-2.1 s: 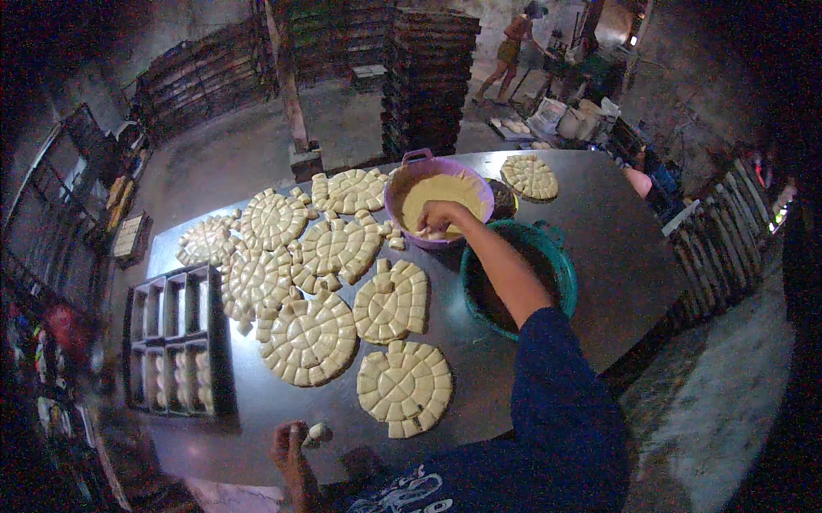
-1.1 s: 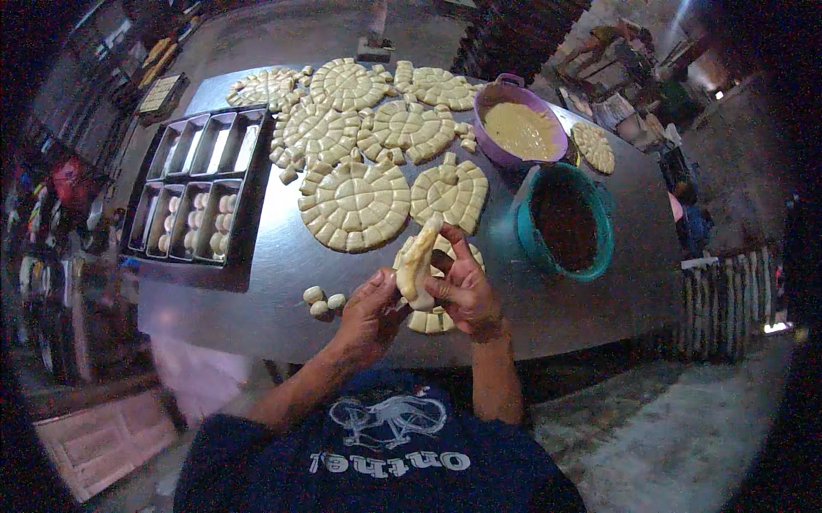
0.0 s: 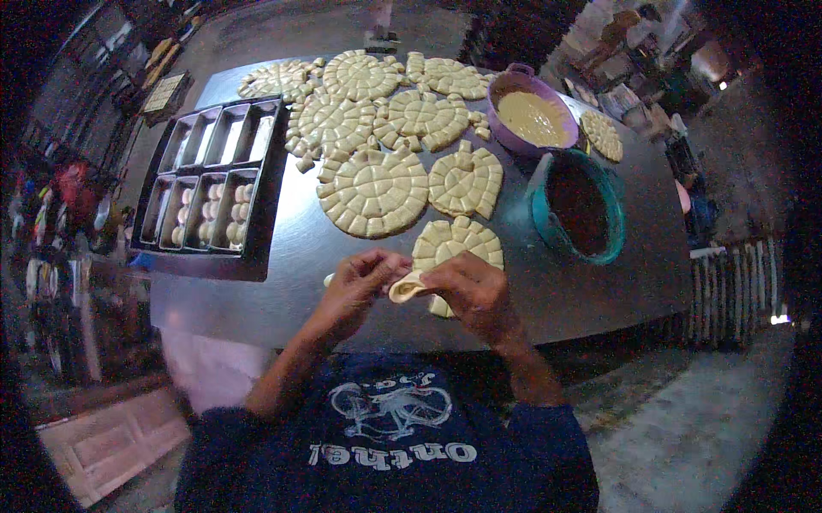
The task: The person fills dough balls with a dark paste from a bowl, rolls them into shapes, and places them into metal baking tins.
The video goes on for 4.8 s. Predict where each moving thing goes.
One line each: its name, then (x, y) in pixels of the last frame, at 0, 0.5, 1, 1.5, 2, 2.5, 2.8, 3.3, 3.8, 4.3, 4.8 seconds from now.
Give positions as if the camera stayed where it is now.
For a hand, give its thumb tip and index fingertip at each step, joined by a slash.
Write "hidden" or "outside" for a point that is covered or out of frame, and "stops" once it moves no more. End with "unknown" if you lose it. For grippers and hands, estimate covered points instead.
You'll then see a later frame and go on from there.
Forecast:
dough piece with yellow filling: (407, 287) (389, 265) (393, 265) (392, 276) (366, 271) (351, 271) stops
dough piece with dark filling: hidden hidden hidden hidden hidden hidden (456, 308) (442, 305) (422, 299) hidden hidden
cluster of small dough balls: (329, 280) (329, 280) (329, 280) (329, 280) (329, 280) (329, 280) (349, 287) stops
left hand: (399, 262)/(406, 260) (386, 271)/(390, 258) (388, 263)/(395, 254) (388, 283)/(392, 277) (367, 270)/(355, 243) (342, 278)/(322, 240) (337, 302)/(333, 276) (330, 294)/(323, 277) (325, 266)/(326, 258) (421, 294)/(425, 264) (515, 309)/(517, 296)
right hand: (433, 289)/(427, 277) (406, 280)/(404, 263) (404, 285)/(404, 271) (397, 278)/(401, 263) (377, 267)/(380, 261) (364, 272)/(355, 263) (363, 287)/(355, 274) (448, 298)/(437, 285) (429, 304)/(422, 294) (404, 315)/(397, 299) (487, 318)/(474, 300)

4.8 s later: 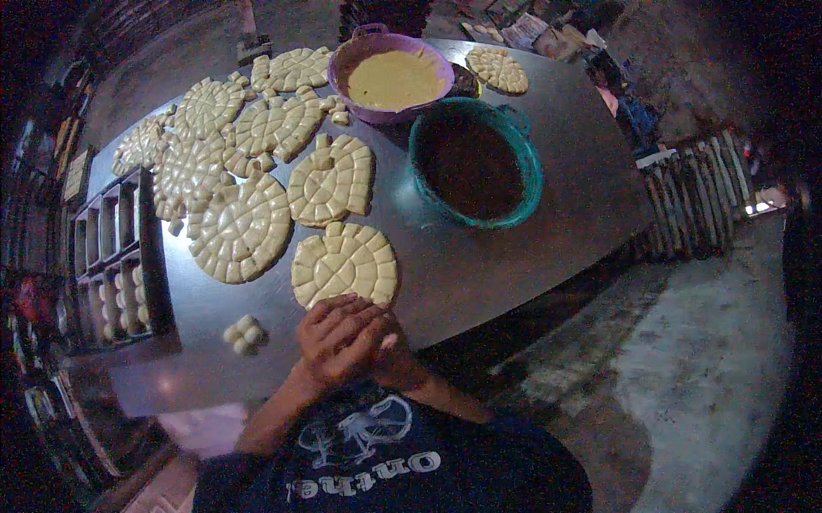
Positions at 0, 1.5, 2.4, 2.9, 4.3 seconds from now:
dough piece with dark filling: hidden (472, 214) (296, 298) (241, 319) (239, 329)
left hand: (386, 333)/(380, 320) (309, 311)/(312, 307) (267, 318)/(288, 310) (241, 329)/(236, 315) (226, 324)/(236, 315)
right hand: (362, 347)/(346, 328) (472, 213)/(458, 208) (312, 311)/(305, 251) (280, 335)/(254, 332) (250, 350)/(233, 337)

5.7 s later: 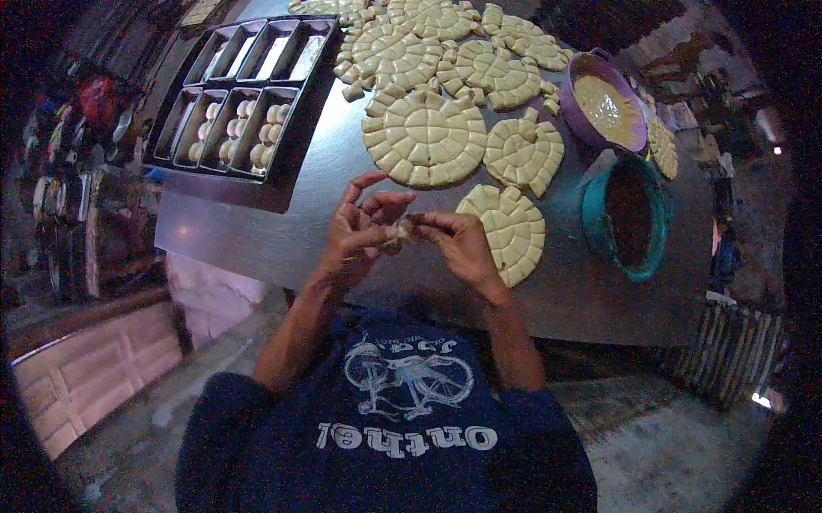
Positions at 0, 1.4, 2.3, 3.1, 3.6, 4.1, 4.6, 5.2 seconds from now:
dough piece with yellow filling: hidden (473, 278) hidden (565, 254) (586, 126) (584, 127) (596, 117) (532, 212)
left hand: (392, 229)/(382, 177) (406, 221)/(405, 211) (547, 260)/(537, 234) (563, 267)/(556, 245) (431, 229)/(431, 230) (433, 222)/(431, 225) (432, 231)/(431, 231) (508, 221)/(517, 221)
right hand: (422, 232)/(412, 217) (469, 287)/(475, 276) (524, 289)/(499, 258) (563, 266)/(556, 249) (589, 124)/(579, 117) (586, 126)/(574, 118) (596, 116)/(586, 108) (545, 229)/(548, 172)

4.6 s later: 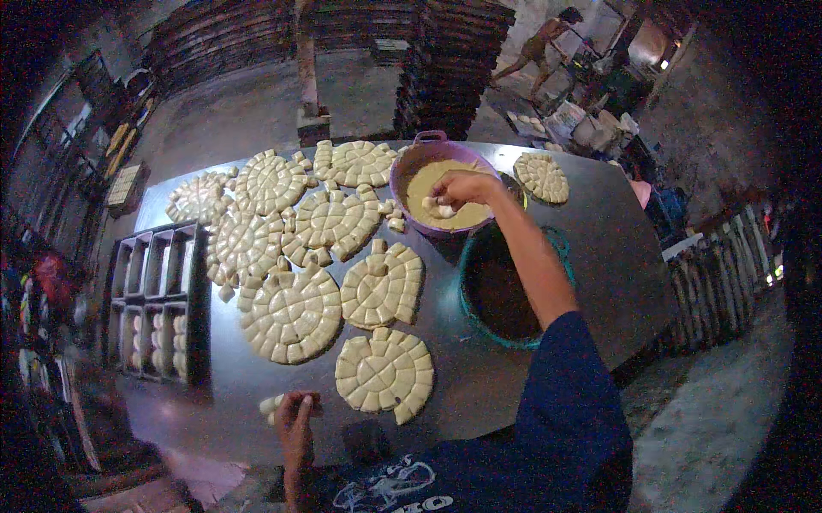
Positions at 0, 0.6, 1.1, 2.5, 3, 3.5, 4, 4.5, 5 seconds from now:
dough piece with yellow filling: (439, 208) (356, 371) (297, 399) (287, 415) (290, 420) (283, 407) (302, 387) hidden hidden
cluster of small dough balls: (270, 408) (270, 408) (270, 408) (270, 408) (270, 408) (270, 408) (270, 408) (286, 406) (294, 408)
left hand: (309, 401)/(311, 399) (337, 388)/(355, 379) (296, 411)/(292, 397) (280, 412)/(287, 399) (282, 426)/(288, 417) (277, 410)/(259, 376) (270, 412)/(258, 389) (292, 418)/(282, 393) (297, 409)/(290, 393)
right hand: (438, 207)/(427, 205) (363, 387)/(359, 328) (324, 426)/(308, 413) (295, 429)/(290, 414) (292, 420)/(293, 409) (292, 400)/(292, 387) (312, 389)/(304, 381) (307, 409)/(289, 384) (318, 413)/(297, 391)

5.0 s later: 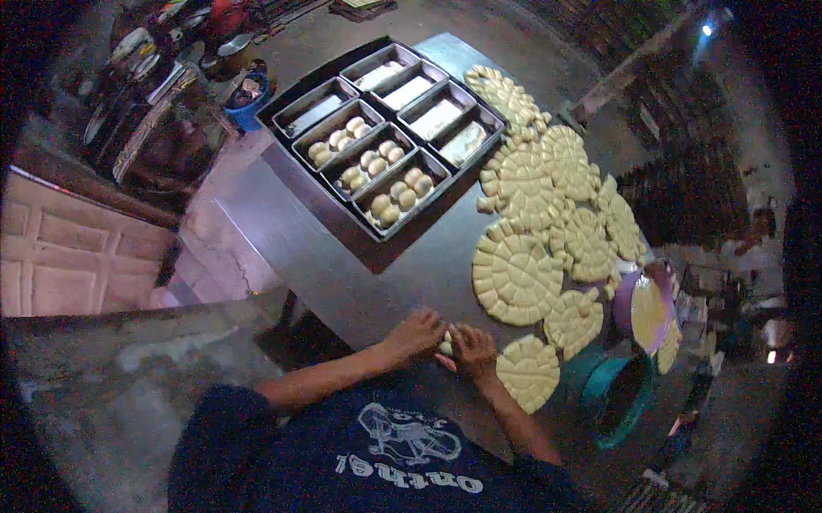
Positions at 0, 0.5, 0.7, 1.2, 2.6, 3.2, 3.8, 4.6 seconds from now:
cluster of small dough balls: (446, 341) (432, 299) (351, 168) (301, 113) (324, 114) stops
left hand: (434, 338)/(444, 322) (434, 322)/(440, 298) (372, 210)/(367, 183) (309, 135)/(302, 120) (322, 123)/(318, 108) (317, 248)/(318, 241) (480, 338)/(482, 331) (526, 407)/(529, 389)
right hand: (442, 354)/(454, 328) (454, 318)/(455, 297) (406, 197)/(398, 179) (334, 111)/(322, 107) (347, 106)/(336, 100) (562, 307)/(561, 310) (499, 416)/(505, 415) (486, 415)/(486, 396)

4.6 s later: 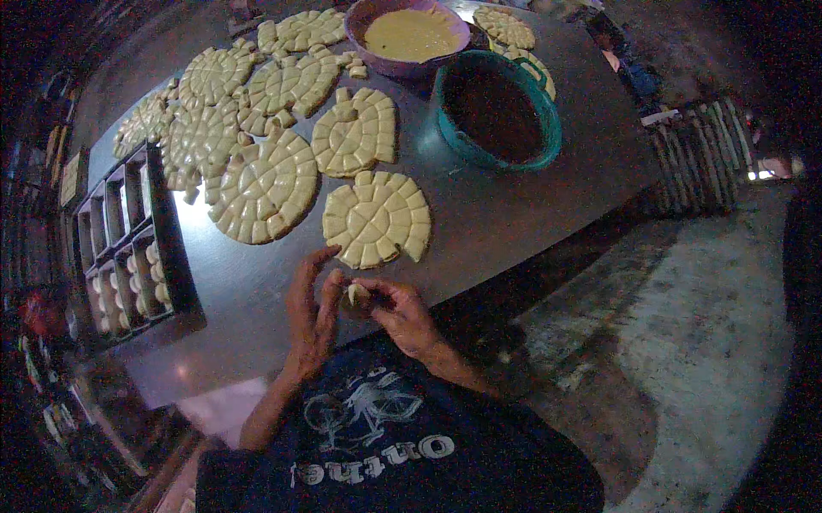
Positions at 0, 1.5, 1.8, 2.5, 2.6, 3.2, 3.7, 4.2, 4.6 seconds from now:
dough piece with dark filling: (357, 294) (481, 150) (484, 153) (490, 158) (493, 154) (389, 219) (288, 258) (288, 306) (276, 285)
left hand: (344, 274)/(335, 254) (347, 260)/(349, 260) (351, 255)/(352, 255) (356, 259)/(357, 258) (357, 259)/(359, 259) (362, 240)/(383, 232) (288, 271)/(282, 254) (271, 293)/(285, 282) (260, 283)/(275, 271)
right hand: (366, 303)/(353, 286) (483, 154)/(472, 148) (482, 156)/(471, 149) (489, 156)/(478, 154) (492, 152)/(480, 150) (398, 226)/(388, 174) (323, 285)/(304, 275) (308, 296)/(292, 285) (283, 300)/(268, 287)

